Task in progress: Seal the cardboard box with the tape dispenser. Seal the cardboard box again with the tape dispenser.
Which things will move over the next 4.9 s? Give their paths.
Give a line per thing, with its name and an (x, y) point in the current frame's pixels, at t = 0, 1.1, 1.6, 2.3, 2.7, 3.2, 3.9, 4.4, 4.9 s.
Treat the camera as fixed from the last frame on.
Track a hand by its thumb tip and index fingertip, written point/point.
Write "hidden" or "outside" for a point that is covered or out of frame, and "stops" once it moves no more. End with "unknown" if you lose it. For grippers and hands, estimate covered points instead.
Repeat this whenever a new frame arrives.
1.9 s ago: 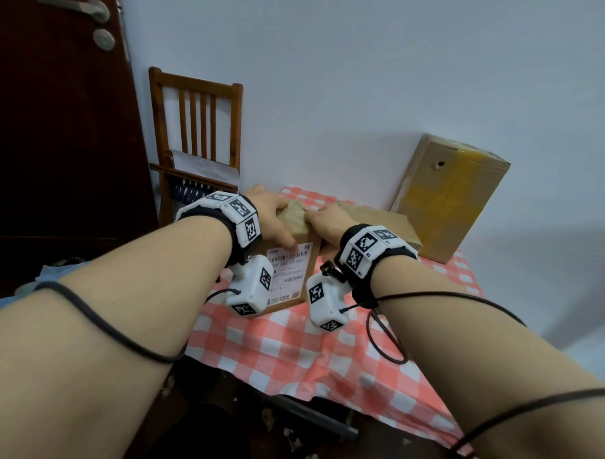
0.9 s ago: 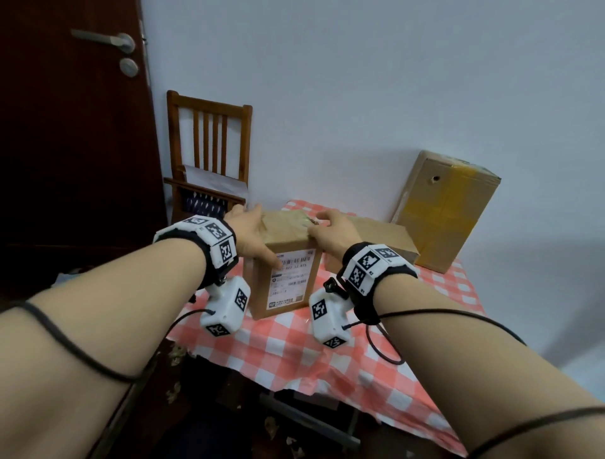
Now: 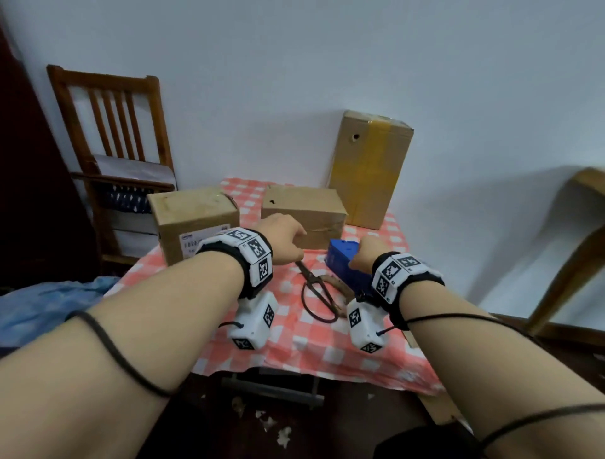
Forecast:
blue tape dispenser: (347, 263) (368, 235) (363, 240) (376, 244) (376, 245) (389, 236) (379, 237) (356, 249) (342, 262)
strip of clear tape: hidden hidden hidden (321, 219) (326, 218) (331, 214) (351, 209) (334, 201) (328, 209)
left hand: (300, 249)/(304, 228) (314, 197)/(321, 252) (325, 226)/(320, 231) (314, 206)/(308, 212) (324, 201)/(315, 213) (322, 195)/(315, 203) (361, 182)/(349, 189) (325, 187)/(319, 194) (316, 180)/(321, 193)
right hand: (353, 259)/(358, 255) (378, 203)/(381, 221) (367, 204)/(375, 224) (386, 207)/(401, 240) (386, 214)/(400, 235) (400, 202)/(414, 234) (399, 207)/(407, 227) (370, 252)/(375, 253) (334, 181)/(324, 201)

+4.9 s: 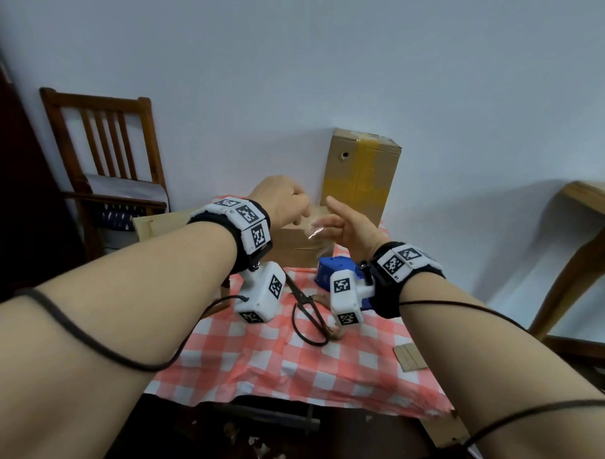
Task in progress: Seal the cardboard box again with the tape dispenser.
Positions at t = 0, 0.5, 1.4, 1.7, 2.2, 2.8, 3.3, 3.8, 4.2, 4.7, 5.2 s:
small cardboard box with white label: (163, 226) (163, 226) (157, 261) (154, 260) (154, 261) (165, 261) (164, 262) (174, 263) (193, 267) (196, 271) (191, 269)
strip of clear tape: (315, 231) (314, 247) (230, 229) (222, 232) (218, 231) (220, 229) (219, 227) (227, 226) (231, 223) (232, 229) hidden
left hand: (303, 202)/(308, 214) (211, 202)/(199, 154) (181, 269)/(195, 206) (181, 268)/(194, 213) (182, 268)/(194, 213) (198, 219)/(199, 206) (199, 219)/(198, 208) (203, 218)/(198, 225) (250, 248)/(202, 217) (243, 238)/(206, 217) (236, 262)/(205, 223)
right hand: (320, 203)/(312, 222) (322, 240)/(329, 243) (230, 215)/(233, 219) (213, 223)/(227, 224) (200, 226)/(222, 226) (224, 218)/(226, 224) (223, 229)/(227, 217) (223, 215)/(235, 216) (236, 216)/(244, 221) (240, 226)/(251, 234) (237, 235)/(233, 243)

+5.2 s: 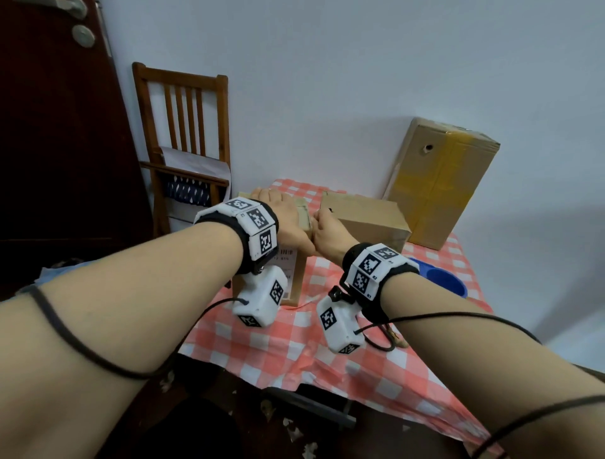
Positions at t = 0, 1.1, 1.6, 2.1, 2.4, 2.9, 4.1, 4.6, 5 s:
left hand: (310, 250)/(280, 206) (300, 260)/(283, 217) (304, 263)/(280, 208) (301, 261)/(278, 207) (301, 262)/(281, 203) (303, 260)/(281, 206) (291, 256)/(278, 209) stops
right hand: (312, 222)/(307, 229) (297, 218)/(287, 233) (296, 211)/(308, 242) (297, 214)/(296, 230) (299, 209)/(308, 239) (298, 204)/(311, 237) (303, 202)/(303, 205) (306, 206)/(310, 226) (302, 201)/(311, 235)

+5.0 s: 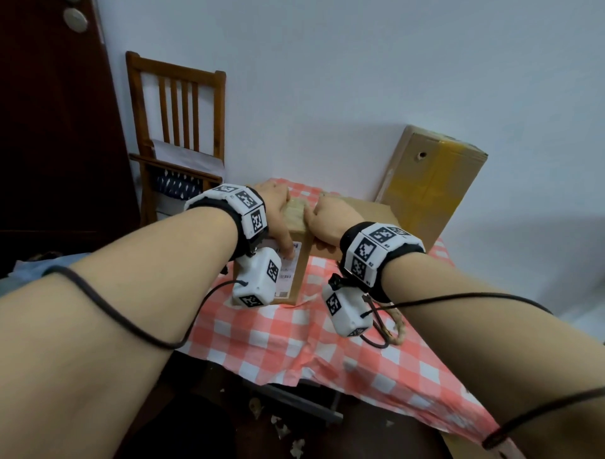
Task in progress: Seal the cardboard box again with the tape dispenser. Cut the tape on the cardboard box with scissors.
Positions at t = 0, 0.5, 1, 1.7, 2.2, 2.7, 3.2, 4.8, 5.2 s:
small cardboard box with white label: (287, 254) (285, 253) (277, 250) (288, 244) (276, 258) (297, 253) stops
large dark metal scissors: (386, 324) (386, 324) (386, 324) (386, 324) (386, 324) (386, 324) (369, 303) (347, 271) (357, 278)
left hand: (293, 256)/(279, 210) (293, 256)/(282, 204) (268, 245)/(279, 183) (264, 179)/(271, 185) (307, 276)/(252, 199) (301, 294)/(276, 219) (294, 300)/(294, 215) (286, 290)/(287, 222) (282, 298)/(285, 223)
right hand: (306, 201)/(314, 234) (304, 202)/(314, 235) (318, 231)/(308, 236) (279, 223)/(334, 191) (304, 228)/(302, 239) (362, 264)/(354, 262) (379, 322)/(377, 316) (346, 222)/(347, 229) unknown

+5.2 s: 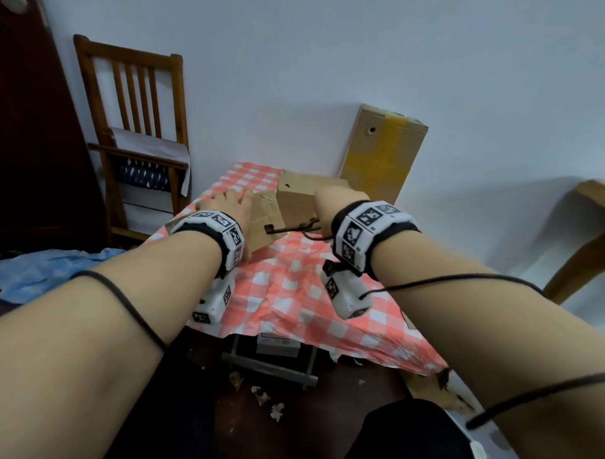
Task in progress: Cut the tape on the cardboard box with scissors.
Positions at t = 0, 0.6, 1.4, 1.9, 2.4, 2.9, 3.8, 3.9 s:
small cardboard box with white label: (257, 222) (252, 220) (246, 211) (250, 214) (252, 216) (250, 213) stops
large dark metal scissors: (299, 228) (313, 237) (304, 243) (309, 230) (290, 204) (310, 245) (314, 252) (308, 257)
left hand: (244, 262)/(243, 194) (239, 249)/(236, 191) (237, 242)/(230, 179) (238, 248)/(234, 189) (244, 255)/(235, 192) (243, 249)/(232, 192) stops

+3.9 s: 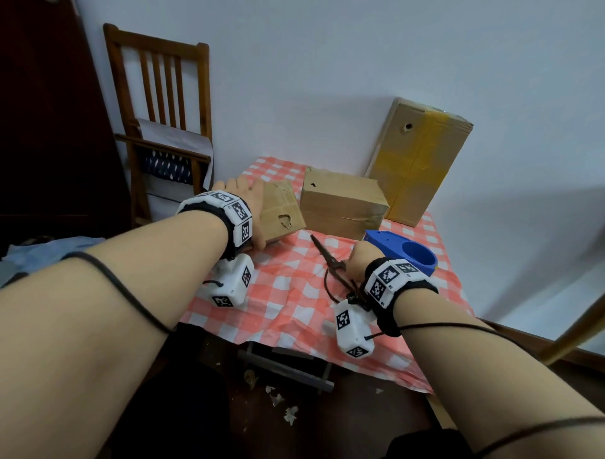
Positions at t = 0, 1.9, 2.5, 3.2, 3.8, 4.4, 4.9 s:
large dark metal scissors: (335, 266) (338, 301) (335, 268) (333, 228) (311, 200) (320, 217) (329, 217)
left hand: (264, 250)/(254, 192) (260, 250)/(255, 188) (260, 255)/(257, 193) (250, 251)/(253, 186) (247, 249)/(252, 186) (260, 219)/(252, 192) (260, 238)/(251, 187)
right hand: (345, 265)/(351, 268) (280, 212)/(291, 219) (345, 285)/(352, 279) (347, 235)/(344, 229) (319, 189)/(318, 189) (326, 238)/(336, 234) (339, 223)/(339, 218)

